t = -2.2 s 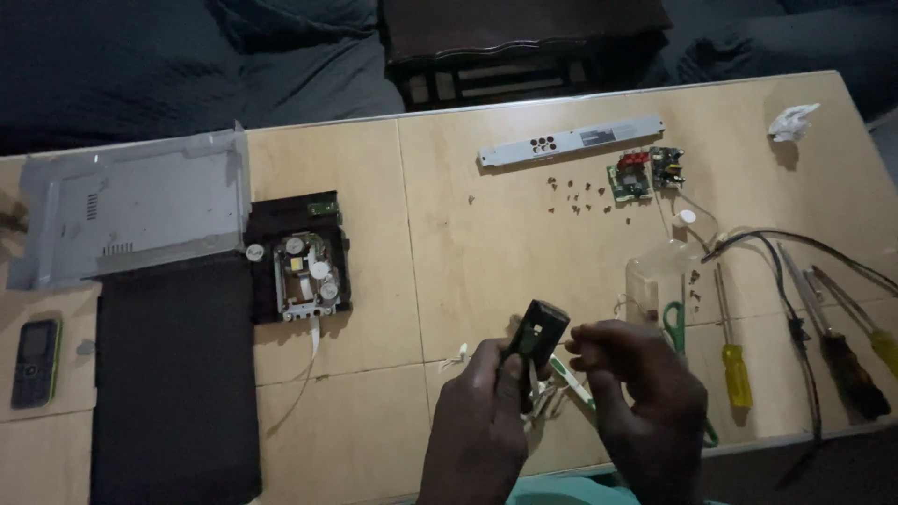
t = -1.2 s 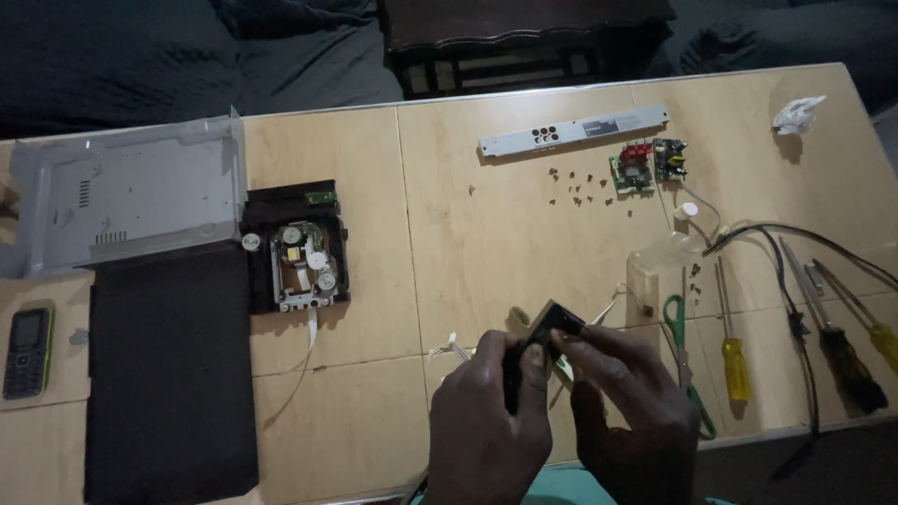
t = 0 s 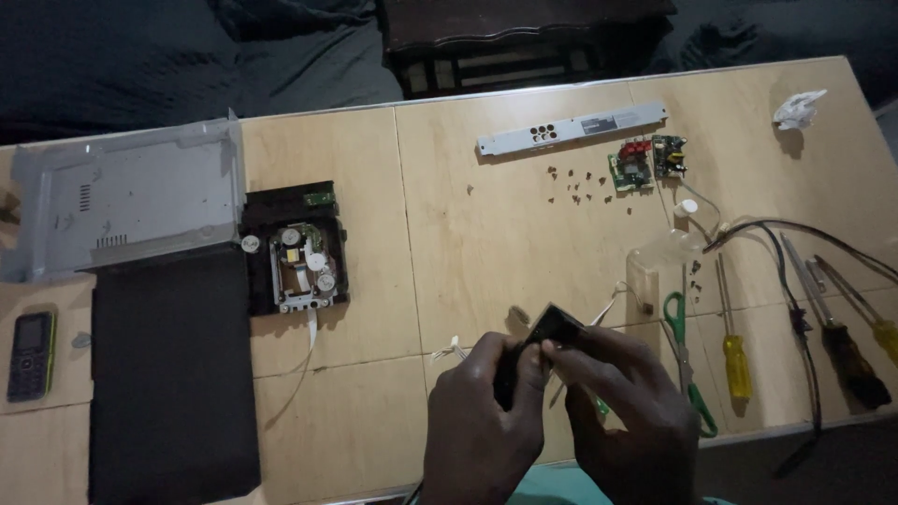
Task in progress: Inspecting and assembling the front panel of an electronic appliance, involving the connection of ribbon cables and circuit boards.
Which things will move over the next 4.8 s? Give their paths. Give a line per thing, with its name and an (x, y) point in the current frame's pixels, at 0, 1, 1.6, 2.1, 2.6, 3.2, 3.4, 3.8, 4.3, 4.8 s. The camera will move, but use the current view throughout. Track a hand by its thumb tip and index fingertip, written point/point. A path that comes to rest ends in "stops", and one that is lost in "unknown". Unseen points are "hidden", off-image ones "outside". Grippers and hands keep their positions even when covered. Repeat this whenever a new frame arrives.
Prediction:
long black Sony front panel: (540, 338) (532, 375) (454, 440) (437, 442) (420, 444) (537, 417) (535, 418) (540, 419) (546, 416) (549, 417)
left hand: (538, 349)/(528, 371) (535, 373)/(527, 346) (569, 456)/(565, 442) unknown
right hand: (563, 376)/(553, 344) (578, 370)/(603, 329) (721, 501)/(702, 457) unknown

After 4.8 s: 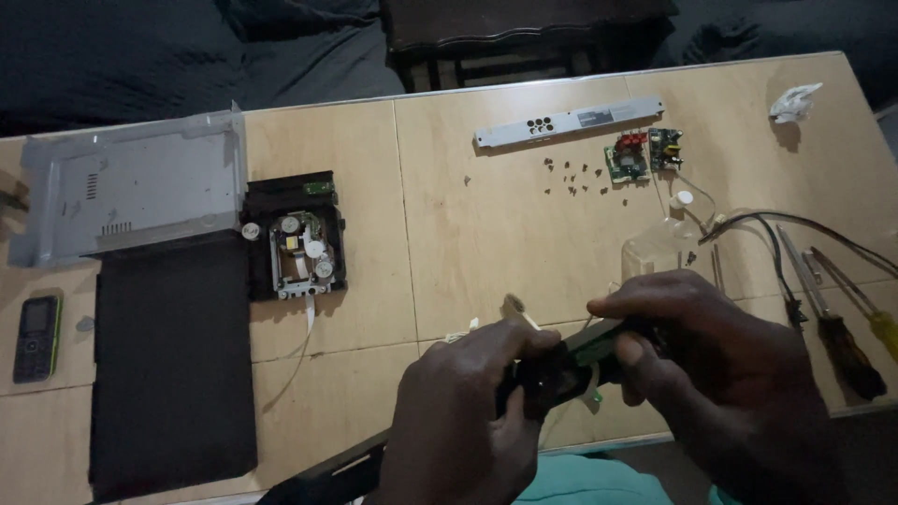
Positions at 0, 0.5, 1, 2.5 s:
long black Sony front panel: (543, 379) (545, 377) (542, 376) (499, 386)
left hand: (528, 395)/(557, 345) (529, 387)/(564, 338) (536, 386)/(559, 346) (545, 349)/(543, 347)
right hand: (627, 344)/(598, 310) (619, 335)/(598, 287) (615, 340)/(594, 287) (599, 365)/(576, 284)

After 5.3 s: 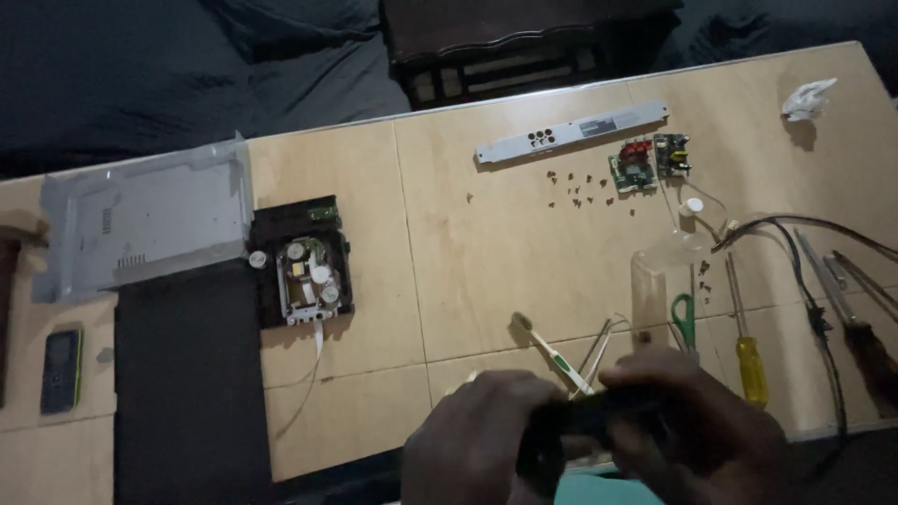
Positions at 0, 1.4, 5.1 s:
long black Sony front panel: (544, 432) (564, 439) (442, 432)
left hand: (551, 447)/(563, 397) (567, 446)/(567, 418) unknown
right hand: (618, 439)/(614, 381) (630, 437)/(613, 387) (634, 407)/(606, 436)

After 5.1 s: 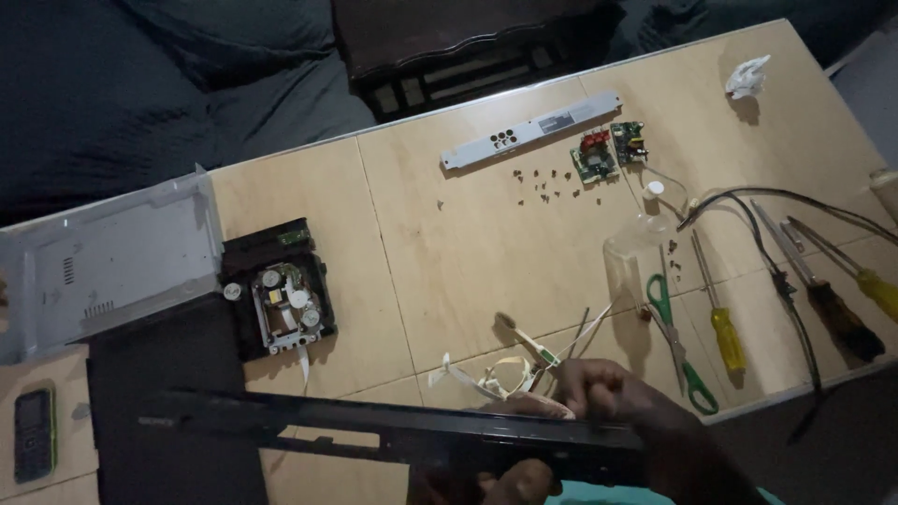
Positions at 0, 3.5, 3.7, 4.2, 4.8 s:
long black Sony front panel: (418, 435) (400, 416) stops
right hand: (598, 386)/(578, 418) (610, 396)/(568, 369) (610, 413)/(575, 385) (604, 423)/(588, 404) (589, 431)/(593, 427)

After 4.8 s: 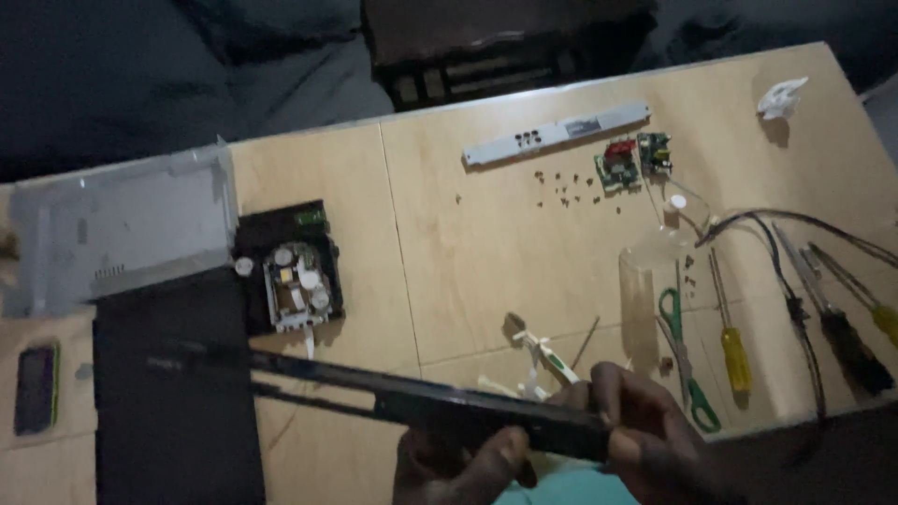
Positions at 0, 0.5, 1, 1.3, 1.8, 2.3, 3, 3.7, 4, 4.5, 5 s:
left hand: (520, 432)/(520, 457) (512, 424)/(515, 441) (512, 422)/(513, 433) (513, 422)/(514, 430) (513, 423)/(515, 436) (513, 421)/(515, 429) (512, 418)/(514, 430) (511, 417)/(510, 426) (511, 421)/(511, 426) (520, 427)/(514, 440) (515, 423)/(523, 456)
right hand: (617, 434)/(617, 431) (595, 425)/(587, 411) (594, 421)/(588, 409) (596, 422)/(592, 412) (592, 422)/(595, 414) (593, 421)/(593, 414) (592, 417)/(589, 410) (590, 417)/(592, 410) (592, 413)/(591, 403) (612, 424)/(611, 421) (614, 419)/(615, 422)

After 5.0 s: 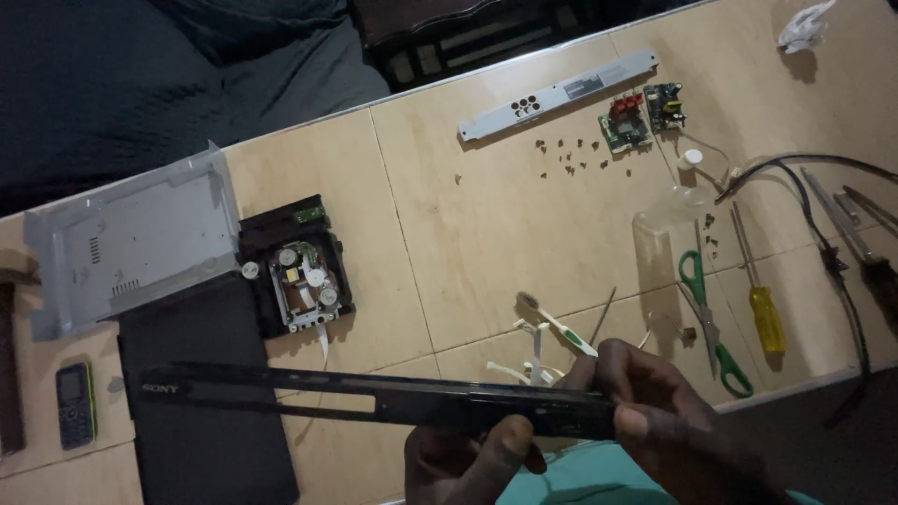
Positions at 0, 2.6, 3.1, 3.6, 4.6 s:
right hand: (621, 409)/(625, 409) (619, 407)/(617, 388) (616, 410)/(589, 396) (605, 403)/(585, 378) (595, 388)/(577, 372)

